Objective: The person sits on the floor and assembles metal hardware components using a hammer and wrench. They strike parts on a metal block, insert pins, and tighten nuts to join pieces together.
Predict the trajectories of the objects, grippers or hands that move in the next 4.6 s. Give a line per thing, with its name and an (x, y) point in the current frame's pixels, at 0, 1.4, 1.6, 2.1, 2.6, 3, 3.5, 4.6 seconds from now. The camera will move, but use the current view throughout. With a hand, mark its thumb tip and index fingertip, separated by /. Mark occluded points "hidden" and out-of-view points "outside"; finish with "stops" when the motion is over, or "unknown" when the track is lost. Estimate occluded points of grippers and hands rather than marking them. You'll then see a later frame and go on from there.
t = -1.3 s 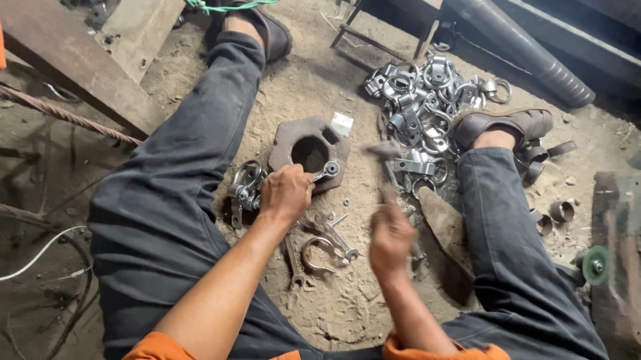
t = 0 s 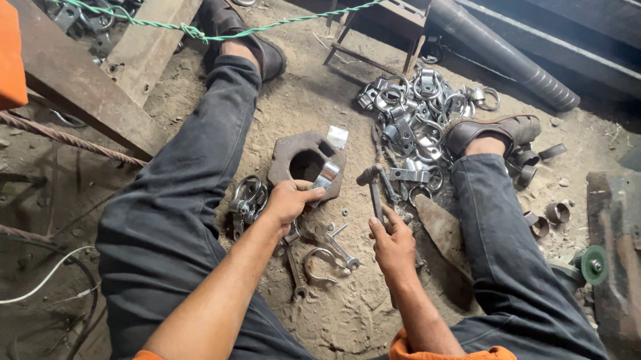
hammer: (378, 205) (365, 205) (370, 194) (370, 192) (374, 203) (364, 218) (383, 215) (361, 211)
shiny flat metal bracket with hole: (325, 177) (326, 187) (325, 185) (324, 185) (324, 193) (344, 219) (356, 200) (304, 194)
left hand: (323, 191)/(325, 191) (316, 197)/(312, 193) (314, 195)/(308, 196) (312, 197)/(309, 196) (323, 191)/(318, 187) (342, 201)/(345, 191) (343, 211)/(359, 216) (300, 209)/(291, 202)
right hand: (371, 219)/(378, 203) (367, 219)/(371, 204) (374, 218)/(378, 194) (371, 218)/(374, 191) (364, 221)/(384, 191) (354, 232)/(359, 206) (372, 217)/(383, 203) (359, 226)/(360, 201)

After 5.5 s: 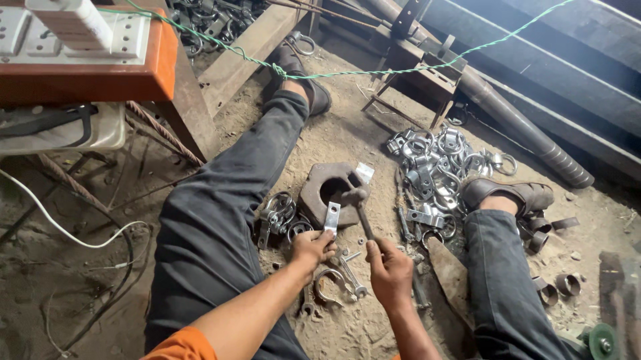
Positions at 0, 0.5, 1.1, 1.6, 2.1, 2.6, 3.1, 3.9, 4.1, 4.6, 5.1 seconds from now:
hammer: (366, 226) (354, 237) (367, 227) (364, 233) (365, 240) (389, 247) (395, 260) stops
shiny flat metal bracket with hole: (332, 218) (332, 215) (336, 215) (330, 221) (332, 220) (357, 225) (374, 246) (389, 263) (388, 270) (376, 261) (376, 265)
left hand: (332, 231)/(335, 235) (336, 230)/(339, 238) (342, 230)/(340, 238) (341, 234)/(338, 242) (340, 233)/(337, 245) (343, 229)/(357, 243) (363, 250)/(371, 261) (347, 231)/(345, 232) (346, 222)/(340, 230) (353, 220)/(348, 228) (357, 230)/(352, 231)
right hand: (371, 243)/(369, 239) (359, 249)/(359, 248) (375, 244)/(367, 256) (369, 250)/(372, 254) (371, 253)/(375, 258) (388, 262)/(395, 261) (393, 244)/(376, 240) (389, 261)/(395, 259) (386, 265)/(394, 264) (347, 276)/(352, 273) (344, 287)/(350, 286)

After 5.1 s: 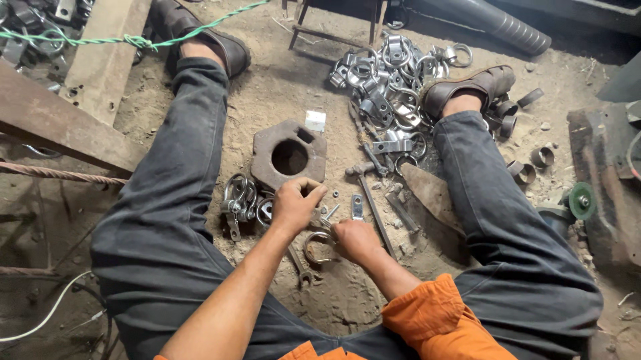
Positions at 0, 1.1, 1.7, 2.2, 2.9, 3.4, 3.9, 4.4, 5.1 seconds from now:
hammer: (373, 205) (373, 205) (370, 197) (391, 135) (372, 143) (372, 152) (544, 153) (417, 139) (398, 163)
U-shaped metal shackle: (319, 248) (325, 177) (297, 150) (299, 155) (298, 157) (302, 152) (306, 155) (302, 155) (339, 178)
left hand: (325, 188)/(320, 190) (309, 170)/(320, 180) (286, 145)/(290, 153) (285, 154)/(284, 156) (284, 157)/(287, 157) (294, 146)/(298, 155) (296, 156)/(296, 157) (297, 156)/(293, 159) (338, 177)/(342, 162)
right hand: (334, 242)/(339, 239) (372, 207)/(381, 204) (375, 213)/(385, 210) (405, 169)/(397, 174) (379, 174)/(367, 197) (354, 179)/(356, 192) (480, 184)/(445, 183) (405, 167)/(388, 184) (368, 177)/(371, 171)

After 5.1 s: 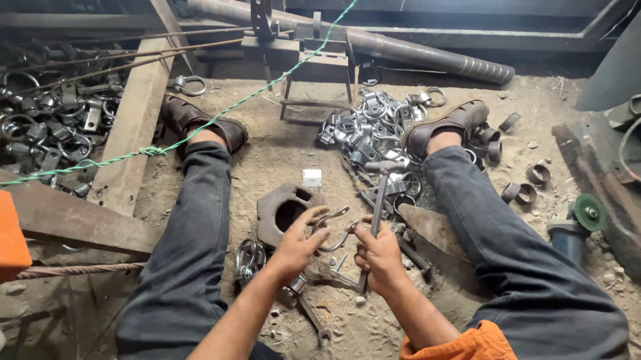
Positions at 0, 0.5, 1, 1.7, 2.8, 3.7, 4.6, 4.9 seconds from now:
hammer: (378, 212) (380, 212) (429, 176) (389, 195) (388, 203) (443, 160) (322, 238) (374, 199)
U-shaped metal shackle: (334, 229) (311, 203) (295, 212) (295, 215) (291, 212) (300, 228) (290, 230) (300, 231)
left hand: (329, 231)/(331, 216) (297, 213)/(300, 218) (286, 213)/(287, 214) (288, 214)/(287, 215) (280, 209)/(281, 213) (290, 228)/(290, 225) (279, 228)/(281, 223) (288, 229)/(285, 224)
right hand: (359, 226)/(362, 219) (362, 223)/(367, 229) (430, 207)/(405, 214) (392, 216)/(378, 235) (377, 222)/(379, 239) (437, 203)/(411, 222) (335, 261)/(339, 281) (378, 234)/(374, 254)

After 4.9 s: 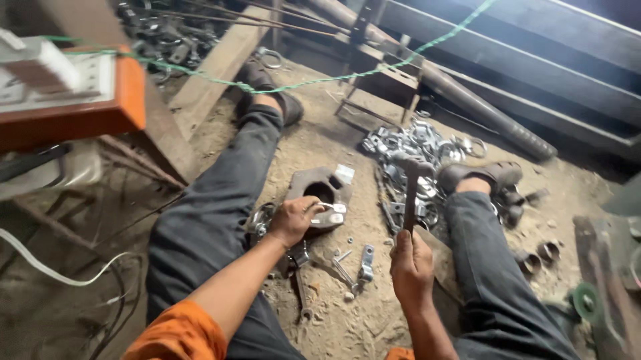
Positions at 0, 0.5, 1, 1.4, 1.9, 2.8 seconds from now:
hammer: (411, 202) (383, 203) (388, 201) (365, 218) (365, 218) (386, 248)
U-shaped metal shackle: (330, 212) (321, 200) (322, 203) (322, 200) (315, 198) (335, 208)
left hand: (320, 206)/(318, 201) (310, 206)/(311, 204) (309, 209)/(309, 210) (311, 211)/(310, 214) (310, 211)/(310, 209) (320, 199)/(331, 198)
right hand: (404, 233)/(394, 249) (389, 230)/(382, 247) (398, 238)/(384, 253) (368, 246)/(363, 259) (374, 245)/(366, 267) (361, 258)/(373, 250)

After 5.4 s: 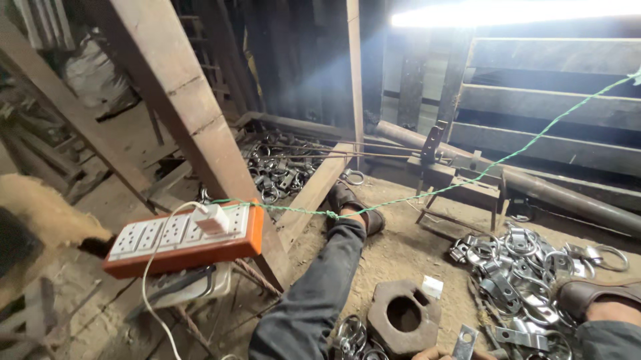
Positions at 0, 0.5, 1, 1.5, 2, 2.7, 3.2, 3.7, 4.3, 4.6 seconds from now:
shiny flat metal bracket with hole: (464, 343) (466, 343) (478, 336) (483, 316) (475, 315) (460, 296) (457, 296) (440, 274) stops
U-shaped metal shackle: hidden hidden hidden (463, 349) (462, 349) (457, 345) (453, 343) (445, 322) (446, 324) (445, 327)
left hand: (458, 352)/(463, 347) (445, 352)/(450, 343) (461, 344)/(465, 341) (469, 337)/(477, 321) (468, 335)/(473, 326) (451, 316)/(461, 322) (449, 313)/(459, 314) (432, 291)/(445, 300) (427, 289)/(445, 301) (423, 287)/(440, 302)

